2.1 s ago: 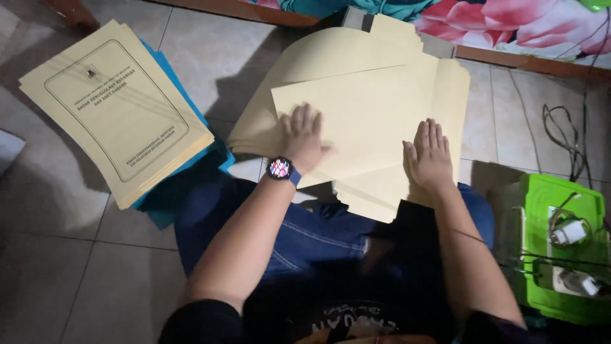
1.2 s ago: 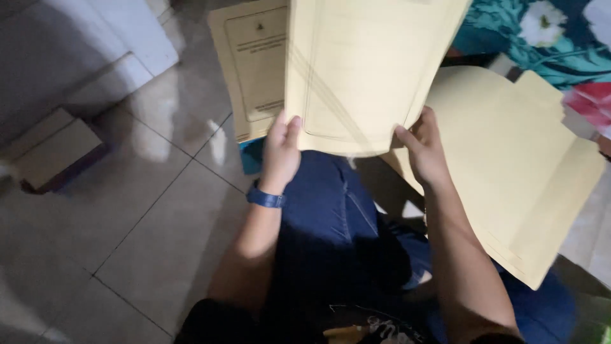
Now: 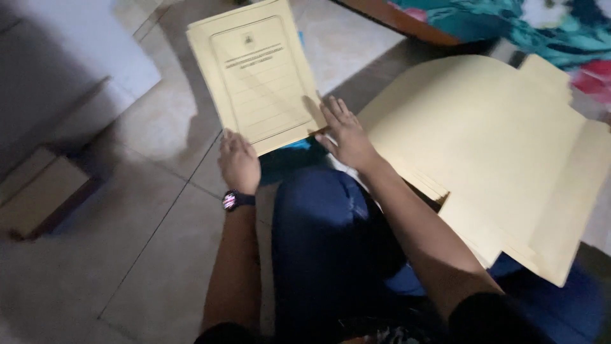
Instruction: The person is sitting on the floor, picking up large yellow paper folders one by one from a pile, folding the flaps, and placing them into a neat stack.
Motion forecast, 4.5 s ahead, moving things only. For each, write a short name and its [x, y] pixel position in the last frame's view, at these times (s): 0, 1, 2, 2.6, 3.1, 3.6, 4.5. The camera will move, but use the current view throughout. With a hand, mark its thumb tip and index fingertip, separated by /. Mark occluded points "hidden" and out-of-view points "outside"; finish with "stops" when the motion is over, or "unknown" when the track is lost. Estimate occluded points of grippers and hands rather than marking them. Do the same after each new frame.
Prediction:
yellow paper folder: [487, 153] [487, 153] [487, 153] [487, 153] [487, 153] [489, 142] [497, 140]
left hand: [245, 140]/[234, 131] [489, 154]/[491, 135] [506, 177]/[502, 151] [477, 221]/[490, 191] [483, 213]/[497, 200] [518, 166]/[512, 170] [495, 192]/[534, 186]
right hand: [321, 137]/[323, 107] [505, 212]/[539, 166] [547, 198]/[562, 180] [547, 209]/[560, 187] [548, 212]/[560, 190] [543, 218]/[591, 186] outside

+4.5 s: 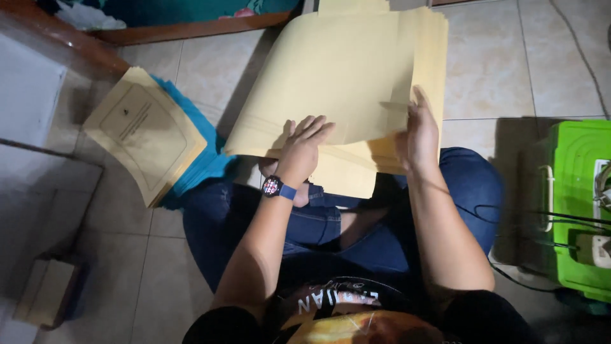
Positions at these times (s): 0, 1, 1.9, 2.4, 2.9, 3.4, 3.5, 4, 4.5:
yellow paper folder: [334, 86] [289, 99] [321, 99] [295, 97] [315, 119] [321, 118] [322, 117] [297, 111] [139, 122]
left hand: [312, 148]/[333, 123] [315, 157]/[340, 134] [247, 165]/[252, 151] [213, 111]/[204, 101] [277, 106]/[266, 88] [273, 105]/[265, 88] [281, 113]/[269, 93] [251, 184]/[250, 168] [108, 220]/[102, 215]
right hand: [404, 108]/[426, 83] [343, 44]/[357, 24] [404, 75]/[424, 31] [385, 84]/[386, 63] [300, 126]/[295, 101] [349, 104]/[364, 79] [354, 109]/[370, 86] [389, 103]/[390, 88] [172, 153]/[176, 139]

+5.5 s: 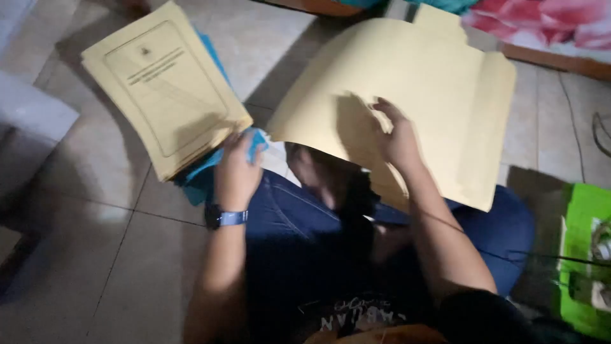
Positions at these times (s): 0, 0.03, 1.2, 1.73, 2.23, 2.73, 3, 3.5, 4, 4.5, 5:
yellow paper folder: [401, 105] [401, 105] [444, 103] [428, 93] [406, 92] [380, 92] [388, 91] [427, 135] [395, 133] [385, 137] [391, 133]
left hand: [261, 146]/[253, 134] [285, 142]/[279, 132] [411, 122]/[412, 120] [402, 143]/[438, 125] [414, 164]/[451, 154] [430, 163]/[448, 153] [429, 153]/[449, 150] [402, 117]/[393, 130] [387, 98]/[369, 75] [391, 103]/[384, 85] [380, 189]/[396, 149]
right hand: [369, 126]/[366, 109] [393, 130]/[389, 116] [438, 166]/[448, 129] [515, 148]/[523, 129] [448, 160]/[456, 131] [460, 66]/[474, 50] [519, 69]/[518, 57] [519, 145]/[528, 127] [482, 127]/[484, 116] [447, 87]/[461, 69] [466, 140]/[485, 124]

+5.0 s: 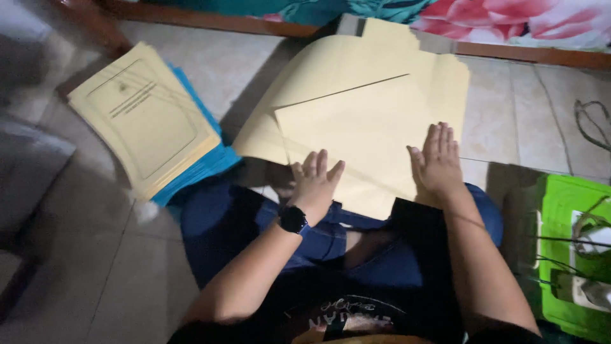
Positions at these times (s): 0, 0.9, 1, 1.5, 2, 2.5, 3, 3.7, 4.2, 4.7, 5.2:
yellow paper folder: [355, 143] [131, 123] [146, 135] [138, 118] stops
yellow paper folder: [353, 62] [353, 62] [353, 62] [353, 62] [353, 62] [374, 114] [382, 104] [341, 105] [327, 113] [355, 125] [334, 133]
left hand: [330, 202]/[342, 161] [98, 190]/[80, 188] [121, 191]/[100, 189] [145, 189]/[125, 181] [331, 191]/[339, 163] [335, 157]/[333, 155] [372, 170]/[376, 131] [342, 175]/[368, 157] [349, 183]/[376, 175] [302, 165]/[304, 171] [272, 117]/[250, 105]
right hand: [414, 145]/[435, 128] [182, 141]/[182, 122] [183, 147]/[185, 127] [217, 151]/[222, 133] [356, 207]/[361, 159] [382, 164]/[382, 159] [382, 158]/[383, 154] [375, 174]/[376, 146] [396, 90]/[411, 73] [447, 141]/[467, 114] [420, 131]/[420, 114]

